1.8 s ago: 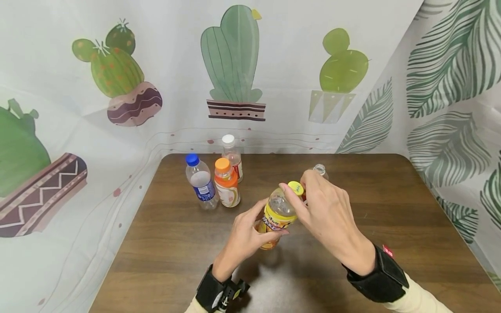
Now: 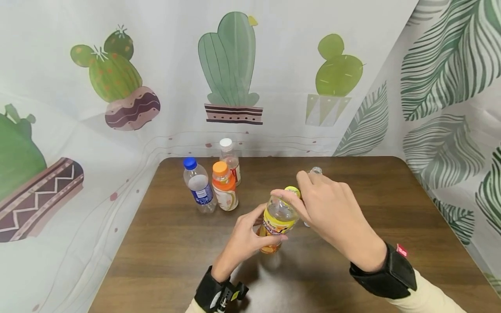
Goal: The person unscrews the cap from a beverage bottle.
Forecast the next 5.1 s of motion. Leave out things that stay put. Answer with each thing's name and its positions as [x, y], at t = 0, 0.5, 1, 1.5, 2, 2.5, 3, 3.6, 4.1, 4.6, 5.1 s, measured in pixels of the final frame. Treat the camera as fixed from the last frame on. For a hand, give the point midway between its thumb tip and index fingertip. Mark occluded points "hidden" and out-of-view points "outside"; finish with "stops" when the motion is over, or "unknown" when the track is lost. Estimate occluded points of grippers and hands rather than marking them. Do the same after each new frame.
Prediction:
right hand: [290, 199] [287, 193] [287, 193] [285, 195] [282, 199] [282, 199] [284, 191] [285, 197] [284, 196] [282, 202] [281, 204]

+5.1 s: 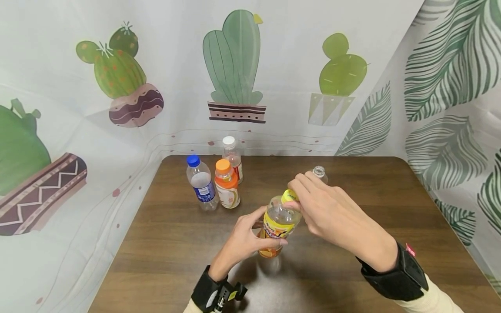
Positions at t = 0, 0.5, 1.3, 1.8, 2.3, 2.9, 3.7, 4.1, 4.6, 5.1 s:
yellow bottle cap: [290, 197] [292, 198] [296, 194] [291, 191] [292, 193] [292, 196] [299, 199] [295, 201] [316, 191] [361, 194]
right hand: [285, 202] [285, 201] [290, 197] [287, 195] [286, 196] [279, 189] [293, 202] [289, 202] [305, 193] [351, 194]

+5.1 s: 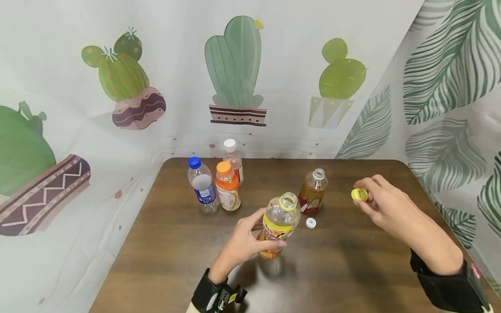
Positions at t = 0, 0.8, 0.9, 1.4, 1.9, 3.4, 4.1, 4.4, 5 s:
yellow-labeled iced tea bottle: [278, 225] [276, 223] [276, 223] [276, 222] [275, 220] [289, 218] [370, 175] [370, 175] [359, 185]
yellow bottle cap: [359, 195] [352, 223] [352, 224] [354, 228] stops
left hand: [278, 225] [276, 224] [275, 224] [275, 223] [275, 221] [280, 222] [269, 220] stops
right hand: [351, 195] [347, 223] [347, 225] [349, 228] [348, 217] [289, 206] [379, 167] [378, 164] [363, 173]

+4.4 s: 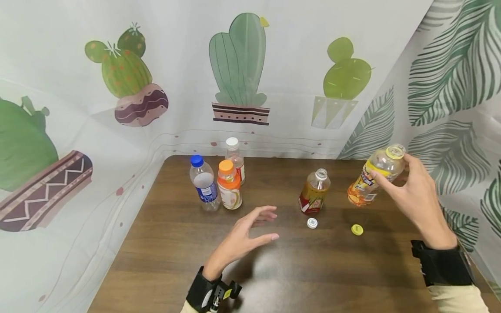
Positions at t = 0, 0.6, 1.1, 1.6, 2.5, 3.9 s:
yellow-labeled iced tea bottle: [374, 177] [362, 186] stops
orange bottle cap: [226, 166] [226, 166] [226, 166] [226, 166] [226, 166] [239, 164]
left hand: [272, 221] [271, 221] [270, 222] [270, 222] [259, 219] [242, 206]
right hand: [382, 165] [367, 175] [368, 175] [383, 169] [257, 160] [234, 169]

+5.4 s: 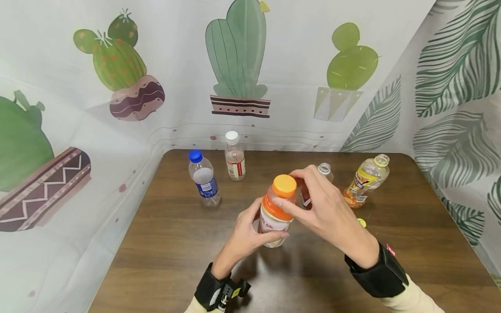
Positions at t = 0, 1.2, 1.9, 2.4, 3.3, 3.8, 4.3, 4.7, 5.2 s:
orange-and-white labeled bottle: [277, 214] [278, 216] [281, 228] [284, 226] [278, 213] [279, 215] [282, 224] [284, 225] [283, 220]
orange bottle cap: [284, 185] [291, 188] [294, 203] [296, 197] [291, 185] [292, 187] [292, 195] [295, 198] [302, 196]
left hand: [277, 216] [278, 216] [281, 229] [285, 227] [279, 212] [280, 215] [284, 225] [285, 226] [284, 221]
right hand: [279, 194] [284, 194] [284, 209] [286, 200] [287, 188] [285, 192] [283, 200] [285, 202] [301, 205]

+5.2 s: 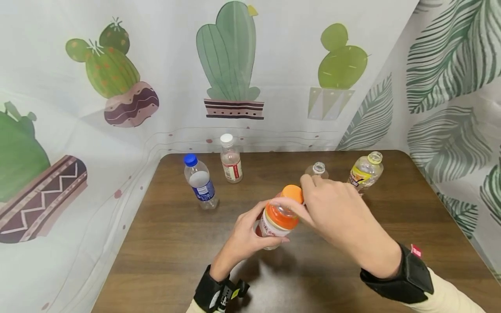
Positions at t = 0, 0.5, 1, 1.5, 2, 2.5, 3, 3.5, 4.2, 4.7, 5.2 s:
orange-and-white labeled bottle: [278, 220] [279, 221] [279, 221] [272, 219] [270, 219] [270, 218] [270, 217] [270, 218] [276, 220] [281, 222] [289, 226]
orange bottle cap: [293, 194] [292, 195] [296, 196] [343, 212] [361, 239] [364, 259] [367, 266] stops
left hand: [280, 221] [280, 222] [281, 223] [272, 221] [271, 221] [269, 220] [269, 220] [269, 220] [276, 222] [280, 224] [284, 230]
right hand: [293, 203] [286, 199] [288, 199] [331, 213] [350, 240] [353, 259] [357, 265] [356, 267] [303, 236] [279, 232] [287, 232]

